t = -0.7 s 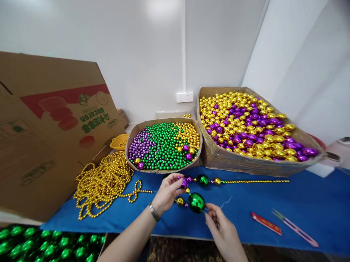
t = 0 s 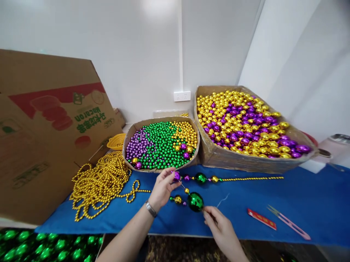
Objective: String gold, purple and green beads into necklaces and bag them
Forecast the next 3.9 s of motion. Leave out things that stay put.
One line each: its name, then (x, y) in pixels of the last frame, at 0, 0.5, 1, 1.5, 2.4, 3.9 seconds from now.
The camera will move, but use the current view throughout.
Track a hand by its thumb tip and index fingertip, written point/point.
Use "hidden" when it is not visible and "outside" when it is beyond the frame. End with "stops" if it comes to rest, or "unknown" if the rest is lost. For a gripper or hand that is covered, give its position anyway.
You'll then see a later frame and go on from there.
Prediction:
long beading needle: (184, 187) (195, 191) (201, 186) (193, 193) (229, 128) (198, 200)
large green bead: (195, 202) (198, 197) (203, 198) (193, 190) stops
small gold bead: (187, 191) (193, 188) (197, 206) (204, 235) stops
medium purple bead: (176, 176) (180, 175) (185, 173) (175, 174) (177, 175) (184, 186)
left hand: (174, 172)/(174, 168) (191, 181)/(192, 181) (196, 174)/(197, 174) (173, 169)/(176, 166) (173, 170)/(177, 168) (185, 184)/(184, 178)
right hand: (204, 213)/(200, 210) (207, 204)/(204, 203) (206, 190)/(201, 191) (205, 206)/(201, 205) (235, 169)/(229, 163) (209, 213)/(203, 208)

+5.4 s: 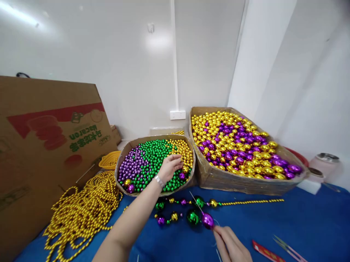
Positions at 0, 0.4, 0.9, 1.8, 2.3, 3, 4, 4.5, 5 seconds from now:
long beading needle: hidden (194, 209) (193, 213) (194, 213) (195, 213) (194, 214) (188, 216) (201, 214) (216, 207)
medium purple bead: hidden (204, 224) (202, 227) (203, 228) (203, 229) (203, 229) (196, 230) (209, 230) (223, 224)
small gold bead: hidden (181, 191) (181, 195) (192, 209) (198, 217) (196, 217) (189, 218) hidden hidden
left hand: (182, 159)/(183, 158) (180, 188)/(181, 186) (179, 191)/(180, 192) (159, 185)/(160, 183) (144, 171)/(142, 170) (145, 174)/(148, 171) (192, 226)/(195, 210) (179, 154)/(176, 146) (172, 187)/(174, 185)

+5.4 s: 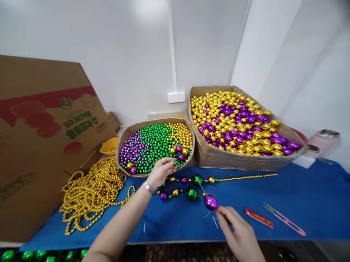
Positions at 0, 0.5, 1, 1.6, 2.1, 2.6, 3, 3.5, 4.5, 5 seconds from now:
long beading needle: (203, 190) (192, 191) (194, 186) (194, 186) (194, 189) (197, 193) (199, 196) (204, 195) (199, 195) (196, 198)
medium purple bead: (211, 202) (202, 204) (204, 200) (204, 200) (203, 202) (202, 200) (203, 202) (208, 202) (204, 201) (201, 204)
small green bead: hidden (183, 177) (198, 189) (197, 189) (196, 191) (195, 190) (197, 192) (202, 193) (198, 192) (195, 194)
medium gold bead: (185, 151) (185, 151) (185, 151) (183, 159) (184, 173) (189, 181) (192, 184) (198, 185) (192, 185) (189, 188)
left hand: (174, 162)/(177, 161) (182, 177)/(183, 174) (183, 162)/(184, 157) (182, 157)/(184, 154) (184, 172)/(184, 169) (191, 183)/(188, 175) (195, 187)/(191, 178) (172, 161)/(174, 158) (160, 156)/(161, 152) (138, 154)/(136, 152)
right hand: (218, 215)/(214, 210) (211, 216)/(205, 210) (211, 212)/(207, 207) (212, 212)/(208, 207) (212, 214)/(207, 209) (213, 213)/(209, 208) (209, 210)/(209, 205) (213, 207)/(212, 202) (211, 208)/(211, 203) unknown

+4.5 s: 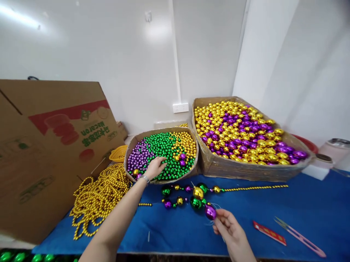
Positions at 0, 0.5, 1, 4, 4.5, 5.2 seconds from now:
long beading needle: (205, 204) (202, 206) (198, 209) (303, 184) (248, 186) (196, 212)
medium purple bead: (211, 212) (208, 214) (205, 217) (171, 217) stops
small green bead: (204, 202) (201, 204) (198, 206) (178, 218) stops
medium gold bead: (198, 193) (195, 196) (191, 199) (185, 218) stops
small purple bead: hidden hidden (153, 160) (194, 218) stops
left hand: (166, 163)/(167, 159) (145, 161)/(144, 159) (154, 161)/(155, 160) (111, 220)/(108, 212) outside (111, 200)/(117, 193)

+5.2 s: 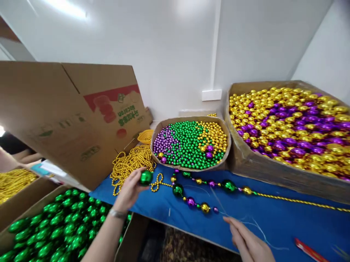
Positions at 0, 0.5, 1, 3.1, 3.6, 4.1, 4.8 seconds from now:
long beading needle: (219, 204) (209, 213) (209, 214) hidden hidden (223, 191) (238, 196)
large green bead: (145, 178) (191, 181) (196, 184) hidden hidden (237, 204) (239, 207)
small gold bead: hidden hidden hidden hidden (211, 160) (218, 177) (242, 205)
left hand: (139, 173)/(144, 169) (185, 176)/(190, 175) (190, 180)/(192, 179) (204, 135)/(202, 134) (209, 157)/(211, 156) (219, 177)/(218, 173) (235, 186)/(236, 186)
right hand: (232, 228)/(223, 216) (227, 236)/(215, 226) (226, 238)/(215, 229) unknown

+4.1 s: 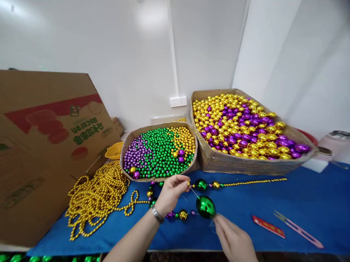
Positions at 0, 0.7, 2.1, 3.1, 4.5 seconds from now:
long beading needle: (196, 195) (208, 197) (197, 200) (197, 190) (209, 181)
large green bead: (206, 207) (208, 210) (215, 223) stops
small gold bead: (189, 183) (212, 205) hidden hidden hidden
medium purple bead: (136, 175) (136, 175) (176, 190) (206, 201) (219, 196)
left hand: (189, 183)/(189, 179) (202, 190)/(204, 189) (176, 188)/(179, 180) (186, 160)/(187, 159) (181, 148)/(183, 146)
right hand: (217, 223)/(211, 217) (213, 208)/(208, 194) (216, 218)/(209, 211) (219, 213)/(212, 206) (227, 206)/(222, 204)

